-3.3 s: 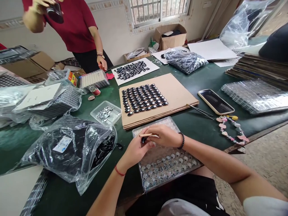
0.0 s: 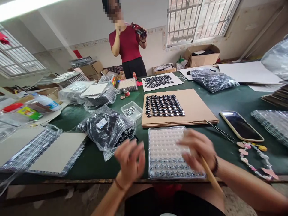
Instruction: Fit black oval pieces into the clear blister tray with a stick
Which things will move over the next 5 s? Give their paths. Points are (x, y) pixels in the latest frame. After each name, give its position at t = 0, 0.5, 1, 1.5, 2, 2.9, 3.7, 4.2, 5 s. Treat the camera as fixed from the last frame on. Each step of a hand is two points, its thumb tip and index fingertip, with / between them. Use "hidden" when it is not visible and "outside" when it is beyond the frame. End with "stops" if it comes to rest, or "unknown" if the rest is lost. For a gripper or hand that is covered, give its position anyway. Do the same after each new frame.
wooden stick with yellow tip: (211, 174) (168, 149) (166, 138) (169, 134) (169, 134) (177, 126) (180, 128) (174, 134) (174, 132)
black oval piece: hidden hidden (144, 121) (156, 133) (155, 132) (154, 130) (154, 129) (159, 132) (158, 132)
left hand: (139, 145)/(140, 139) (139, 139)/(137, 138) (151, 121)/(149, 125) (161, 133)/(164, 131) (160, 133)/(159, 136) (160, 131)/(161, 130) (160, 130)/(158, 131) (164, 135)/(163, 132) (163, 134)/(163, 132)
right hand: (176, 140)/(172, 141) (162, 154)/(162, 158) (159, 142)/(158, 146) (163, 133)/(165, 136) (164, 132)/(166, 135) (171, 126)/(167, 129) (173, 128)/(168, 129) (167, 133)/(165, 136) (168, 129)/(165, 134)

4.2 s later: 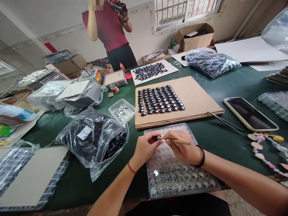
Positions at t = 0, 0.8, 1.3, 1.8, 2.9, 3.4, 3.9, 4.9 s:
wooden stick with yellow tip: (176, 141) (176, 137) (167, 123) (164, 128) (192, 100) (176, 116) (170, 153) (175, 137)
black oval piece: (156, 138) (155, 139) (157, 139) (158, 139) (187, 108) (189, 109) stops
left hand: (163, 141)/(162, 135) (162, 140)/(161, 136) (162, 142)/(162, 136) (159, 140)/(162, 137) (123, 134)/(125, 131) (125, 137)/(124, 136) (120, 130)/(123, 128) (159, 138)/(161, 139)
right hand: (167, 141)/(165, 143) (167, 135)/(165, 140) (163, 132)/(163, 133) (160, 140)/(157, 134) (191, 104)/(189, 104) (172, 119)/(173, 123) (164, 163)/(164, 169) (165, 139)/(163, 141)

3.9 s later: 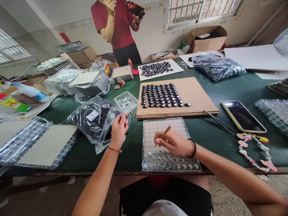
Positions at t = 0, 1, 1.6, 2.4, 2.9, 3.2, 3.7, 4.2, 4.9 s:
wooden stick with yellow tip: (163, 135) (169, 125) (179, 118) (181, 124) (180, 125) (179, 126) (179, 128) (176, 125) (172, 127)
black oval piece: hidden hidden (148, 122) (148, 126) (139, 125) (135, 124) (145, 124) (155, 125) (155, 125)
left hand: (124, 114)/(127, 114) (156, 125)/(157, 128) (154, 121)/(157, 119) (157, 125)/(161, 122) (126, 107)/(124, 105) (140, 115)/(141, 118) (151, 120)/(154, 120) (162, 129)/(160, 125) (161, 129)/(162, 125)
right hand: (157, 141)/(156, 147) (160, 125)/(159, 128) (168, 118)/(166, 122) (168, 124)/(165, 124) (169, 124)/(166, 125) (166, 127)/(164, 127) (170, 127)/(167, 127) (166, 124)/(163, 126) (163, 126)/(162, 129)

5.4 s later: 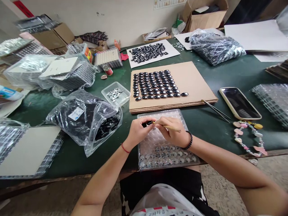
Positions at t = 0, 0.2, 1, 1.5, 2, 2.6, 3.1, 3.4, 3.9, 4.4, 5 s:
wooden stick with yellow tip: (169, 127) (173, 108) (173, 87) (187, 81) (191, 81) (169, 119) (165, 120) (166, 121) (162, 120) (171, 113) (173, 112)
black oval piece: (148, 123) (148, 121) (167, 99) (185, 87) (184, 90) stops
left hand: (156, 124)/(156, 121) (155, 123)/(155, 120) (153, 122)/(150, 111) (151, 119)/(151, 114) (149, 115)/(151, 117) (148, 115)/(144, 122) (151, 121)/(153, 118) (152, 120)/(152, 121) (148, 116)/(146, 118) (150, 115)/(147, 110) (150, 118)/(150, 113)
right hand: (157, 126)/(158, 130) (169, 105)/(165, 116) (171, 99)/(169, 98) (189, 87)/(185, 87) (187, 83)/(185, 86) (159, 122)/(158, 125) (159, 121)/(158, 123) (159, 121)/(158, 123) (156, 120)/(155, 120) (163, 113)/(159, 113) (165, 115)/(161, 116)

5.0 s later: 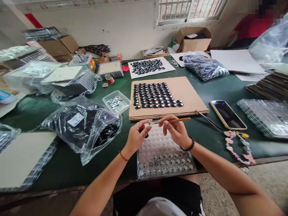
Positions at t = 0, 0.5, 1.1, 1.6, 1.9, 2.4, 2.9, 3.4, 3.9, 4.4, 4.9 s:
wooden stick with yellow tip: (172, 121) (180, 118) (172, 130) (170, 132) (169, 132) (164, 133) (159, 119) (181, 92) (181, 90) (182, 91) (158, 139)
black oval piece: (142, 129) (107, 116) (150, 131) (151, 129) (151, 130) (151, 128) (153, 126) (183, 99) (181, 95) (180, 99) (180, 99)
black oval piece: hidden hidden hidden hidden hidden hidden hidden (140, 137) (137, 131) (135, 126) (139, 127)
left hand: (150, 126)/(150, 122) (118, 109)/(115, 107) (157, 133)/(154, 130) (155, 132)/(154, 127) (155, 132)/(154, 127) (152, 128)/(154, 126) (151, 128)/(154, 128) (141, 119)/(143, 119) (140, 123)/(141, 118) (137, 117)/(137, 117) (142, 120)/(144, 120)
right hand: (165, 123)/(161, 124) (174, 118)/(169, 119) (164, 130)/(159, 131) (161, 132)/(159, 134) (160, 133)/(158, 134) (158, 134)/(155, 134) (157, 125)/(157, 126) (174, 102)/(172, 99) (181, 96)/(179, 95) (182, 93)/(181, 95) (154, 149)/(159, 153)

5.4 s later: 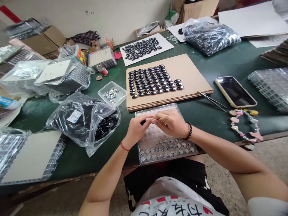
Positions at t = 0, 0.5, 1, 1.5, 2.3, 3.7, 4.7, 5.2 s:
wooden stick with yellow tip: (162, 122) (167, 117) (179, 111) (181, 110) (171, 119) (157, 102) (179, 66) (181, 80)
black oval piece: (143, 122) (141, 120) (142, 120) (145, 120) (148, 119) (148, 117) (176, 76) (172, 80)
left hand: (153, 119)/(154, 118) (149, 116)/(148, 122) (151, 118)/(153, 114) (121, 101)/(125, 102) (155, 122)/(154, 117) (154, 120)/(154, 115) (130, 110)/(130, 105) (131, 108)/(135, 108)
right hand: (154, 122)/(155, 124) (156, 119)/(156, 121) (166, 113)/(161, 115) (169, 112)/(162, 114) (158, 119)/(156, 122) (155, 110)/(157, 114) (177, 76)/(177, 75) (173, 79)/(168, 91)

